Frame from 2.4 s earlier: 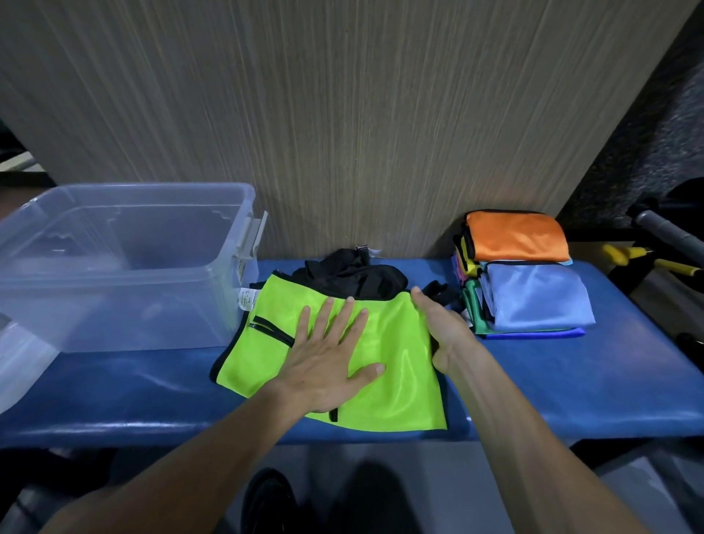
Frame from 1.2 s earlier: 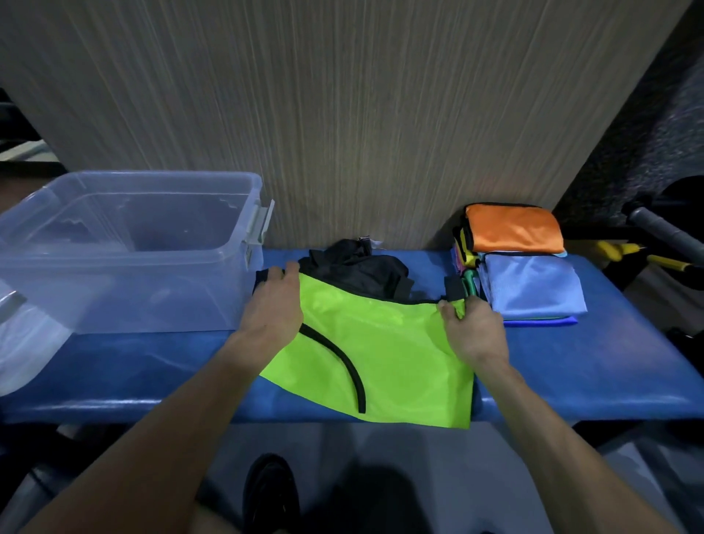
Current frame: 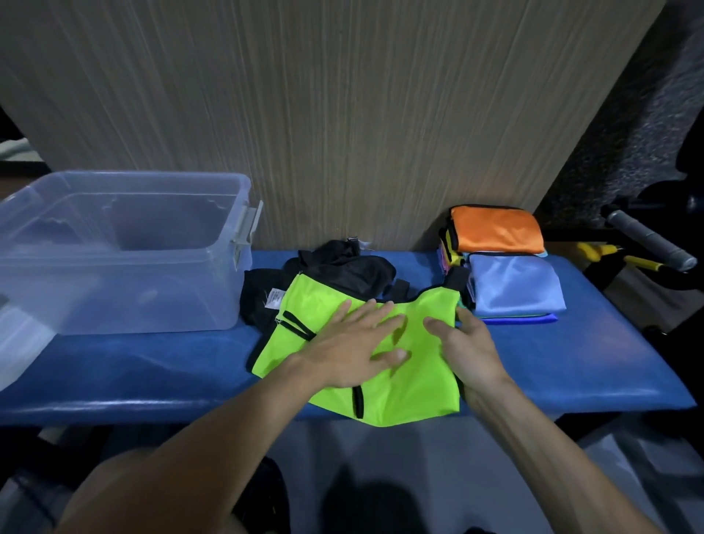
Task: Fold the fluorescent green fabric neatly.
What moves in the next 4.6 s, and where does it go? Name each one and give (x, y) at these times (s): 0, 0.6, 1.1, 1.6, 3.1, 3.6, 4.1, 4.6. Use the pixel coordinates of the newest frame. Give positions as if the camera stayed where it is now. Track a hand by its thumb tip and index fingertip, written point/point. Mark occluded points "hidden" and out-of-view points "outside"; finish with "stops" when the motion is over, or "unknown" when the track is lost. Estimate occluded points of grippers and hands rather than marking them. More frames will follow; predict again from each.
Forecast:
fluorescent green fabric vest: (368, 352) (319, 347) (320, 326) (320, 326) (373, 323) stops
left hand: (402, 353)/(402, 313) (305, 281)/(310, 293) (295, 275)/(291, 288) (292, 299)/(303, 284) (346, 282)/(344, 293) (407, 352)/(415, 338) (395, 373)/(417, 357) (395, 374)/(399, 372)
right hand: (424, 320)/(425, 311) (282, 317)/(294, 283) (309, 393)/(312, 351) (312, 407)/(309, 364) (402, 330)/(404, 299) (410, 420)/(411, 375) (422, 398)/(414, 386) (410, 352)/(414, 348)

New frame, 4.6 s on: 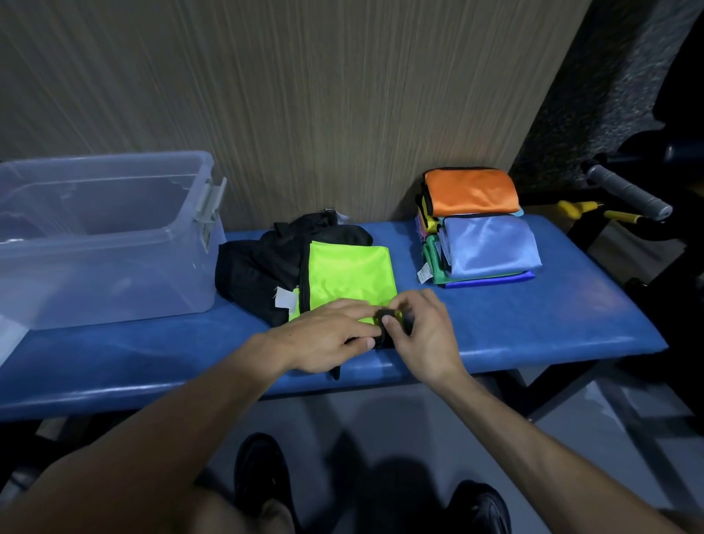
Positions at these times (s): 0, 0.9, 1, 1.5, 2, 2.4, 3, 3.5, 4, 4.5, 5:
left hand: (371, 339)/(377, 338) (306, 357)/(278, 344) (305, 351)/(283, 346) (319, 366)/(317, 357) (317, 367)/(313, 358) (306, 362)/(313, 354) (320, 384)/(297, 384) (313, 369)/(304, 368) (311, 317)/(341, 320) (323, 395)/(306, 352) (315, 371)/(292, 354)
right hand: (387, 318)/(391, 314) (357, 350)/(364, 329) (352, 348)/(362, 327) (332, 348)/(367, 333) (328, 351)/(354, 325) (332, 352)/(346, 315) (328, 354)/(347, 317) (323, 357)/(342, 314) (321, 356)/(334, 309) stops

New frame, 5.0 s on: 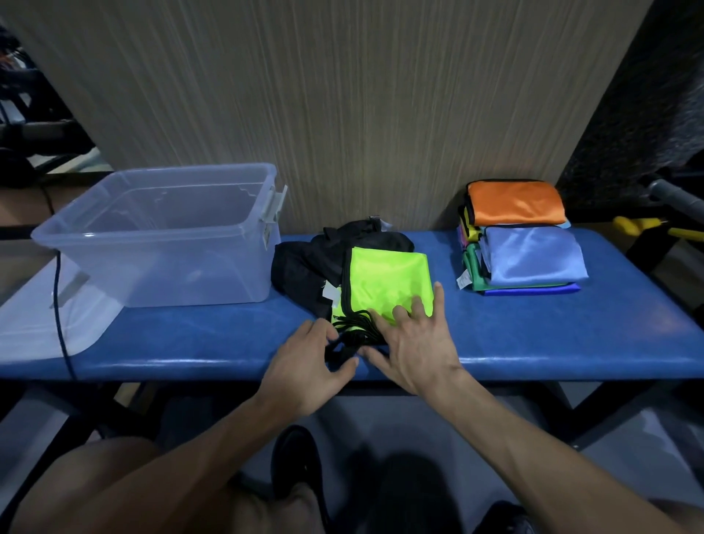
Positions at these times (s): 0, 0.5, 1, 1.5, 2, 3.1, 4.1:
fluorescent green fabric vest: (385, 293) (385, 293) (387, 292) (389, 290) (388, 293) (411, 323) (395, 318)
left hand: (356, 359)/(336, 342) (363, 351)/(349, 346) (355, 331)/(367, 316) (359, 300)/(374, 294) (359, 306)/(359, 305) (375, 304)/(350, 327) (363, 314)/(352, 299)
right hand: (360, 348)/(372, 305) (362, 346)/(372, 304) (357, 346)/(372, 305) (358, 345)/(369, 303) (407, 350)/(411, 330) (446, 318)/(439, 316) (438, 313)/(416, 293)

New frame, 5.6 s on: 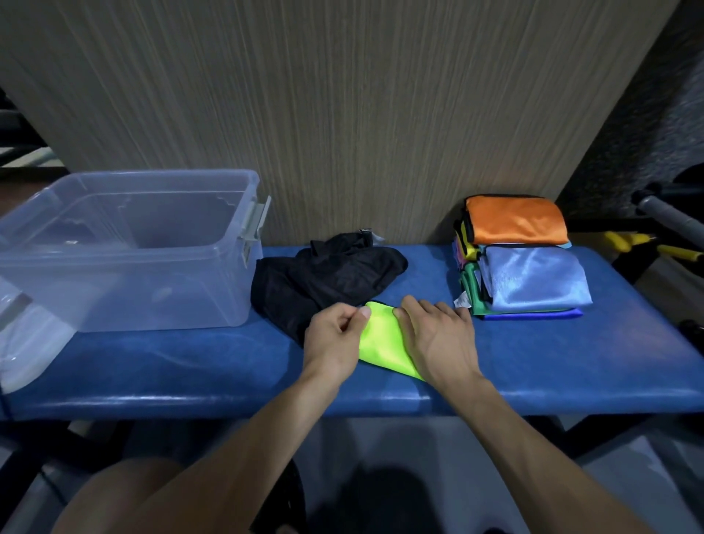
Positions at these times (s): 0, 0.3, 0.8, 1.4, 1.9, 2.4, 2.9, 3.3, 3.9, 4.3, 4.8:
fluorescent green fabric vest: (385, 340) (385, 341) (389, 343) (392, 339) (394, 342) (399, 341) (408, 339) (416, 338) (490, 276) (532, 185) (519, 207)
left hand: (367, 308)/(366, 325) (372, 301)/(373, 300) (381, 305)/(373, 317) (382, 294)/(369, 298) (365, 324)/(353, 343) (383, 306)/(360, 337) (369, 303)/(355, 301) (371, 307)/(361, 307) (433, 240)/(429, 238) (485, 160)/(475, 160) (509, 202)/(505, 199)
right hand: (404, 307)/(417, 320) (405, 309)/(418, 321) (401, 308)/(418, 321) (418, 309)/(421, 323) (432, 312)/(430, 327) (431, 312)/(434, 329) (437, 312)/(456, 337) (438, 306)/(451, 320) (524, 249)/(532, 260) (553, 170)/(564, 171) (528, 198)/(524, 194)

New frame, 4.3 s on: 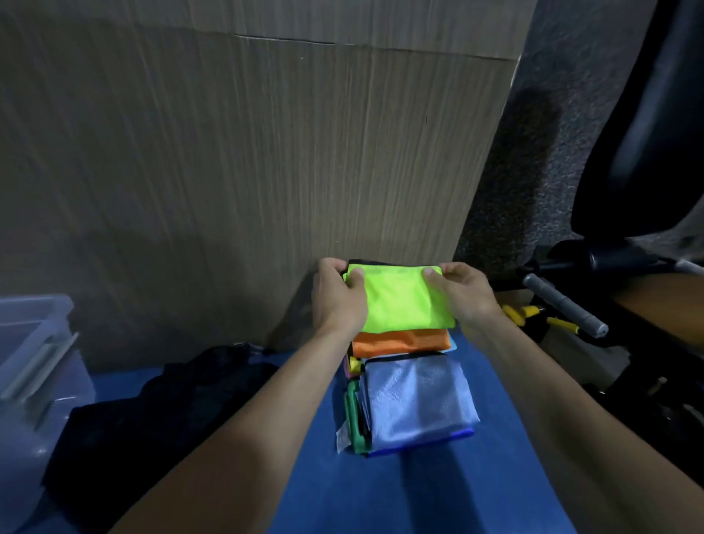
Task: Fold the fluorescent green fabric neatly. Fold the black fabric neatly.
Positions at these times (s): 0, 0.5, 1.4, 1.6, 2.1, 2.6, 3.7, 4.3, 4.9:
fluorescent green fabric vest: (400, 297) (393, 318) (384, 318) (382, 319) (393, 321) stops
black fabric vest: (148, 429) (148, 429) (148, 429) (148, 429) (169, 423) (129, 501) (94, 497) (148, 515) (177, 468)
left hand: (354, 268)/(344, 268) (384, 312)/(384, 304) (373, 329)/(375, 295) (342, 362)/(347, 320) (159, 471)/(164, 444) (66, 424)/(106, 400) (6, 366)/(96, 378) (167, 445)/(178, 452) (110, 400)/(98, 374)
right hand: (424, 275)/(433, 277) (405, 303)/(403, 298) (393, 319)/(395, 298) (390, 324)/(396, 300) (225, 478)/(232, 421) (220, 456)/(273, 381) outside/(147, 506) (190, 493)/(176, 478) (248, 487)/(243, 510)

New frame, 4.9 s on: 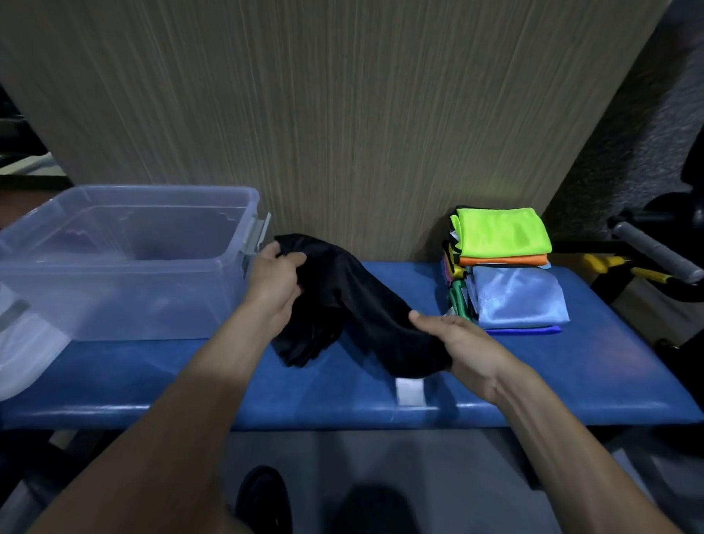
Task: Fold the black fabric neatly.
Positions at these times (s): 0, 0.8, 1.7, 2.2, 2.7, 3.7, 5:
black fabric vest: (352, 303) (316, 287) (436, 278) (354, 384) (342, 361) (305, 375) (370, 375)
left hand: (305, 255)/(285, 243) (391, 302)/(397, 293) (393, 12)/(391, 38) outside outside (106, 348)/(72, 345) (439, 306)/(438, 310)
right hand: (408, 314)/(397, 335) (425, 296)/(403, 278) (423, 30)/(428, 57) (396, 335)/(391, 323) (430, 373)/(417, 372) (321, 328)/(319, 306) (471, 347)/(475, 331)

